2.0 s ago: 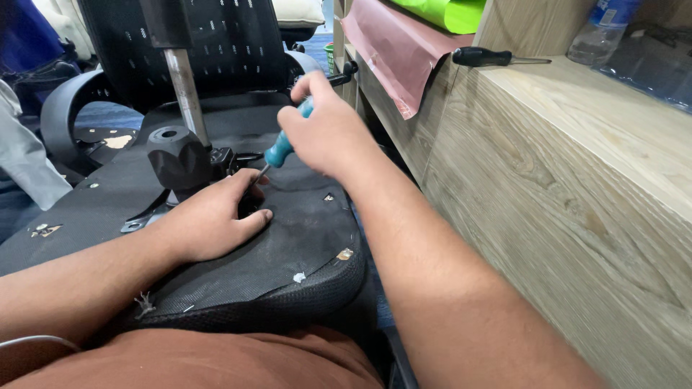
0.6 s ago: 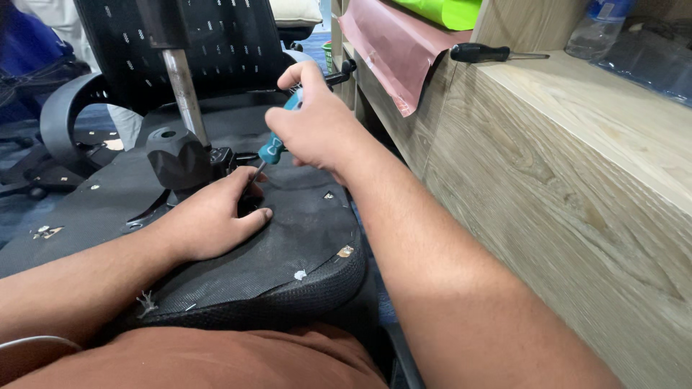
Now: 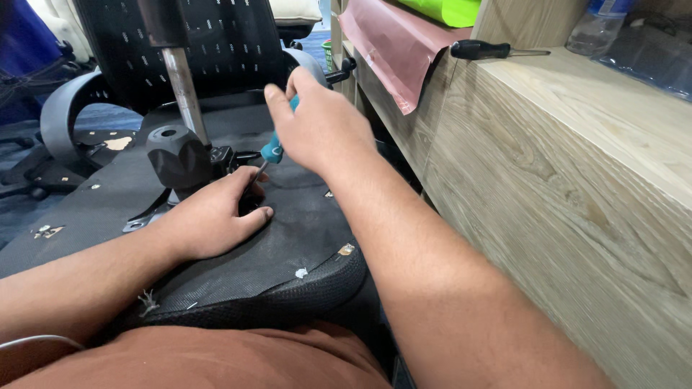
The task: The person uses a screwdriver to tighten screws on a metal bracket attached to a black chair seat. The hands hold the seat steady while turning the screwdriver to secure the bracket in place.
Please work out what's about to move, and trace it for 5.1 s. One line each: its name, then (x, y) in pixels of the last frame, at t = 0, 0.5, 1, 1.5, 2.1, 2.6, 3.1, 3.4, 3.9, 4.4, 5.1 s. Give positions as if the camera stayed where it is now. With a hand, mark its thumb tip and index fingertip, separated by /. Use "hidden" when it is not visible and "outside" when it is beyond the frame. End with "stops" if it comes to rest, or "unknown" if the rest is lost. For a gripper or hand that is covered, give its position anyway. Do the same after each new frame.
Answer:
right hand: (276, 96)/(296, 101) (278, 97)/(299, 104) (275, 102)/(292, 102) (266, 99)/(278, 74) (272, 97)/(297, 88) (273, 91)/(291, 95) (269, 103)/(283, 83) (275, 94)/(294, 99) (271, 105)/(288, 92) (274, 112)/(287, 96) (274, 103)/(293, 92)

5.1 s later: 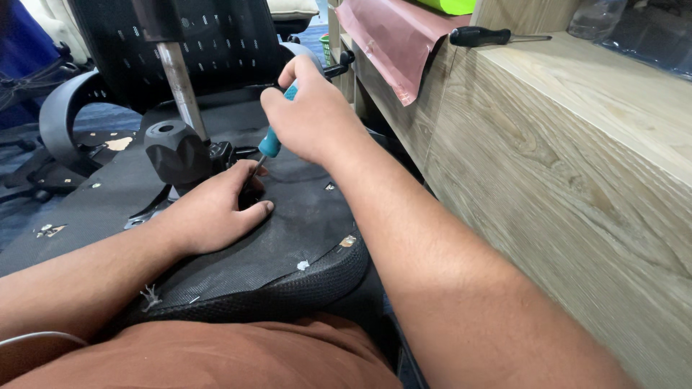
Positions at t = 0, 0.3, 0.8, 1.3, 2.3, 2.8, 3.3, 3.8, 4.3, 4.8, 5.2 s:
right hand: (271, 97)/(290, 86) (264, 87)/(284, 84) (267, 96)/(280, 79) (269, 90)/(290, 83) (272, 86)/(290, 88) (272, 89)/(282, 75) (276, 85)/(290, 77) (268, 82)/(281, 70) (258, 76)/(273, 67) (263, 79)/(277, 68) (269, 85)/(284, 75)

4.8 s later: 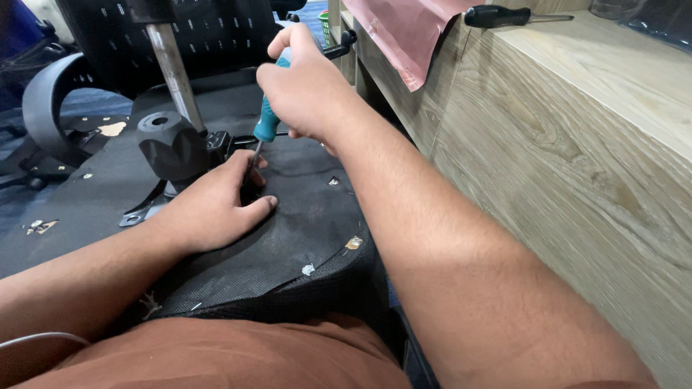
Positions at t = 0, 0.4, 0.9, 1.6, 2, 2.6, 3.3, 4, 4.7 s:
right hand: (260, 69)/(275, 56) (267, 75)/(282, 63) (266, 69)/(288, 69) (267, 69)/(283, 65) (272, 77)/(285, 67) (267, 64)/(290, 68) (274, 81)/(291, 71) (255, 63)/(283, 77) (259, 76)/(281, 60)

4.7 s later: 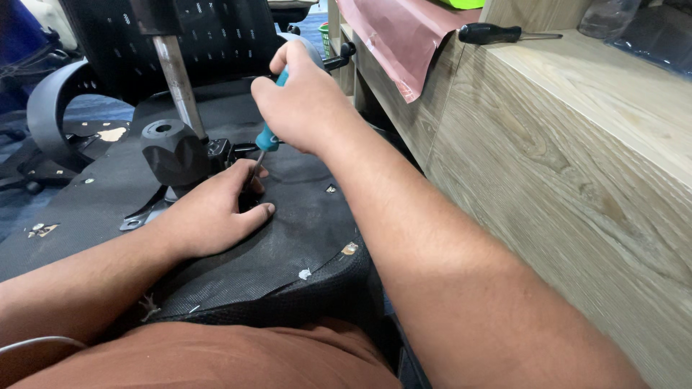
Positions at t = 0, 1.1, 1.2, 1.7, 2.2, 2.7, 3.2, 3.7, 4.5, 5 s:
left hand: (270, 211)/(262, 176) (270, 208)/(262, 166) (270, 201)/(257, 148) (189, 270)/(265, 106) (135, 86)/(258, 20) (143, 84)/outside (171, 125)/outside (214, 142)/outside (265, 171)/(247, 131) (268, 181)/(269, 163)
right hand: (262, 86)/(283, 71) (261, 83)/(286, 87) (261, 84)/(285, 73) (257, 82)/(288, 80) (252, 86)/(280, 82) (254, 90)/(280, 78) (258, 85)/(288, 83) (263, 94)/(283, 88) stops

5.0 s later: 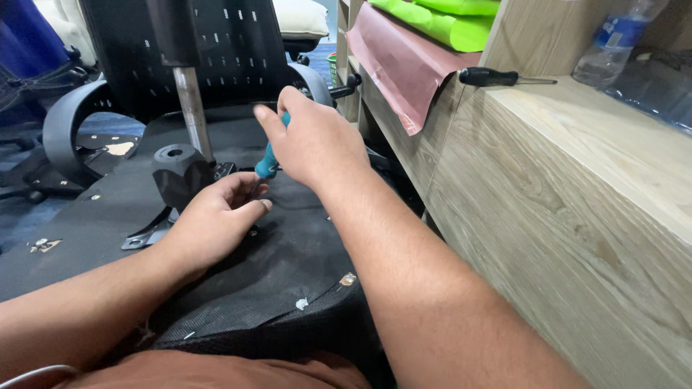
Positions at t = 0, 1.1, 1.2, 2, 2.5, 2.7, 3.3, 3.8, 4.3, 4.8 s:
right hand: (264, 118)/(289, 117) (265, 120)/(283, 116) (260, 113)/(284, 119) (261, 113)/(285, 112) (260, 117)/(280, 114) (260, 124)/(283, 106) (259, 118)/(283, 115) (266, 116)/(279, 115) (262, 113)/(281, 111) (264, 118)/(278, 101)

